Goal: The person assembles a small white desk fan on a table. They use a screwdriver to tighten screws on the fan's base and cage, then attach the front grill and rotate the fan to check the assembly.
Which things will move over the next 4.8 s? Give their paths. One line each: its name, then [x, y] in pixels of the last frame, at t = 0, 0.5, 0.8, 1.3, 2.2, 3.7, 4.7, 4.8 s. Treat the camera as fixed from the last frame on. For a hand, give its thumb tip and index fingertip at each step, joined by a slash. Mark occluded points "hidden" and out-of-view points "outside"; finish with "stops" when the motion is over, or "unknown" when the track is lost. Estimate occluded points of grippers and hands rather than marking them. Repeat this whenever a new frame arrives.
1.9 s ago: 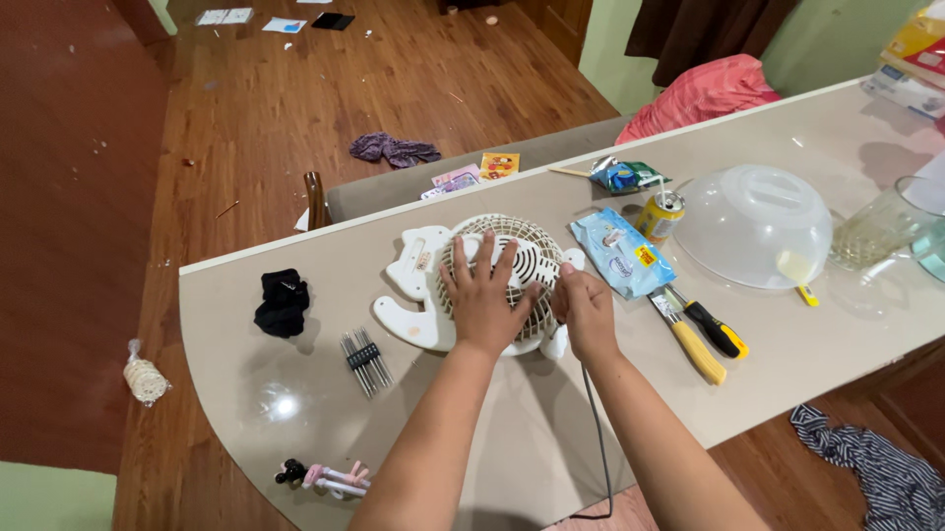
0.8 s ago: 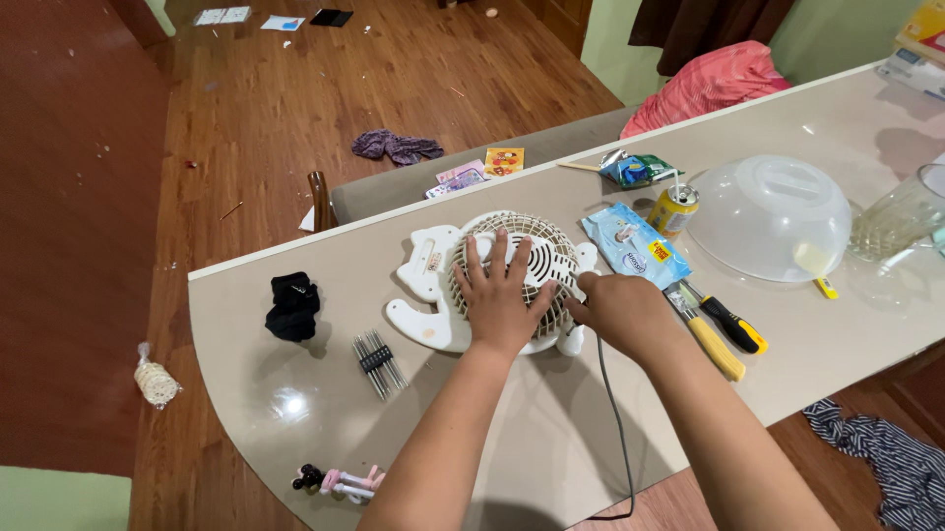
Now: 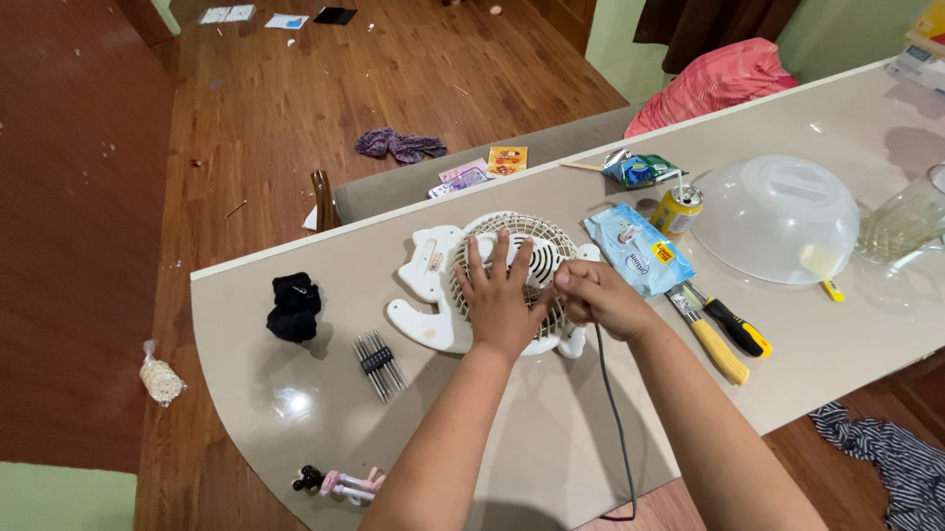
right hand: [562, 276]/[566, 294] [559, 297]/[549, 318] [563, 276]/[596, 278] [564, 326]/[581, 309] [575, 310]/[591, 298] [571, 313]/[585, 297] [584, 314]/[588, 307] [586, 312]/[587, 309]

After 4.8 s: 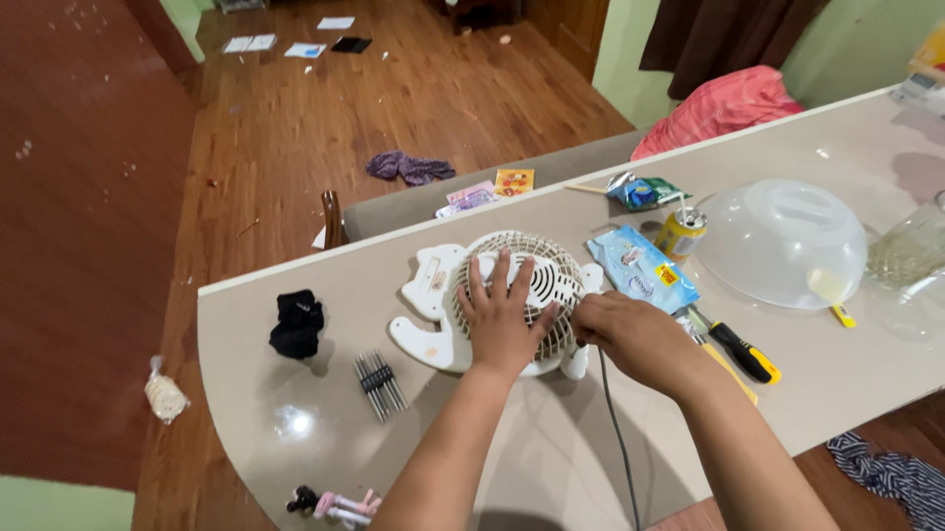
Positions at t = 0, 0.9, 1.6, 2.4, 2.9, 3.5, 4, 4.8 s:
right hand: [588, 338]/[588, 335] [580, 335]/[576, 321] [587, 336]/[598, 324] [595, 326]/[583, 316] [587, 329]/[590, 310] [587, 332]/[586, 307] [580, 332]/[578, 304] [594, 338]/[574, 308]

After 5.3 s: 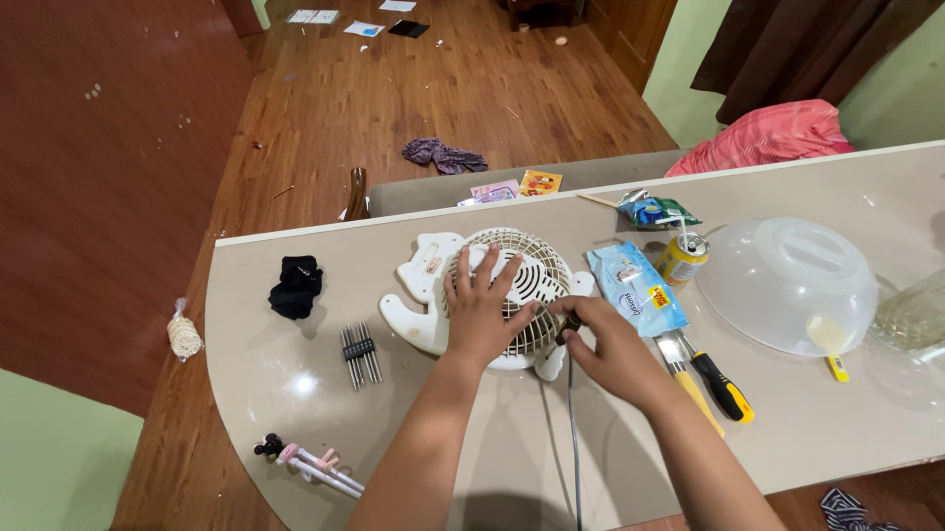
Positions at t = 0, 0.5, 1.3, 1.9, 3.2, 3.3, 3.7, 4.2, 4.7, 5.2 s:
white cat-shaped desk fan: [501, 298] [501, 300] [504, 300] [503, 301] [505, 301] [510, 301] [497, 297] [510, 295] [501, 296] [517, 285]
slim black and yellow precision screwdriver: [565, 330] [571, 332] [568, 334] [569, 338] [614, 369] [611, 371] [590, 372] stops
left hand: [535, 306]/[519, 260] [534, 308]/[520, 261] [538, 311]/[477, 244] [538, 310]/[480, 245] [535, 312]/[475, 256] [518, 306]/[467, 264] [416, 341]/[383, 340] [430, 330]/[396, 314] [497, 352]/[447, 319] [471, 322]/[457, 300]
right hand: [560, 334]/[552, 305] [572, 344]/[566, 313] [572, 343]/[563, 314] [571, 350]/[559, 322] [605, 341]/[619, 318] [598, 343]/[610, 319] [564, 330]/[566, 315] [548, 327]/[556, 308] [589, 292]/[606, 282] [593, 287]/[601, 285]

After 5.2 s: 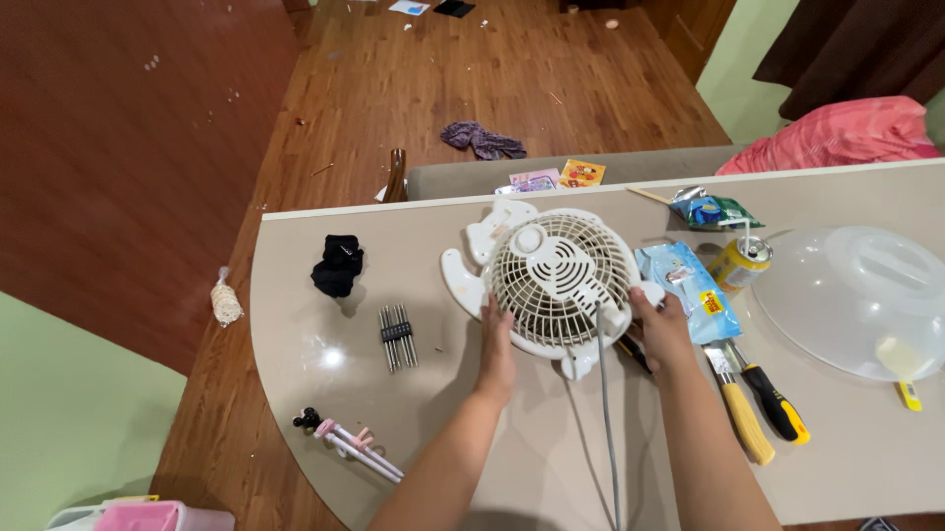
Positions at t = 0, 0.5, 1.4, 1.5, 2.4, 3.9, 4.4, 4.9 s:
white cat-shaped desk fan: [555, 283] [537, 288] [531, 309] [528, 311] [514, 316] [551, 289] [588, 263] [605, 251]
left hand: [506, 318]/[492, 294] [467, 313]/[487, 297] [458, 324]/[470, 312] [458, 328]/[470, 315] [428, 321]/[434, 304] [446, 308]/[459, 288] [475, 333]/[468, 307] [507, 338]/[500, 307]
right hand: [635, 291]/[642, 289] [610, 328]/[636, 299] [592, 352]/[615, 326] [590, 353]/[614, 326] [576, 389]/[593, 330] [609, 316]/[631, 293] [668, 278]/[675, 273] [689, 258]/[684, 267]

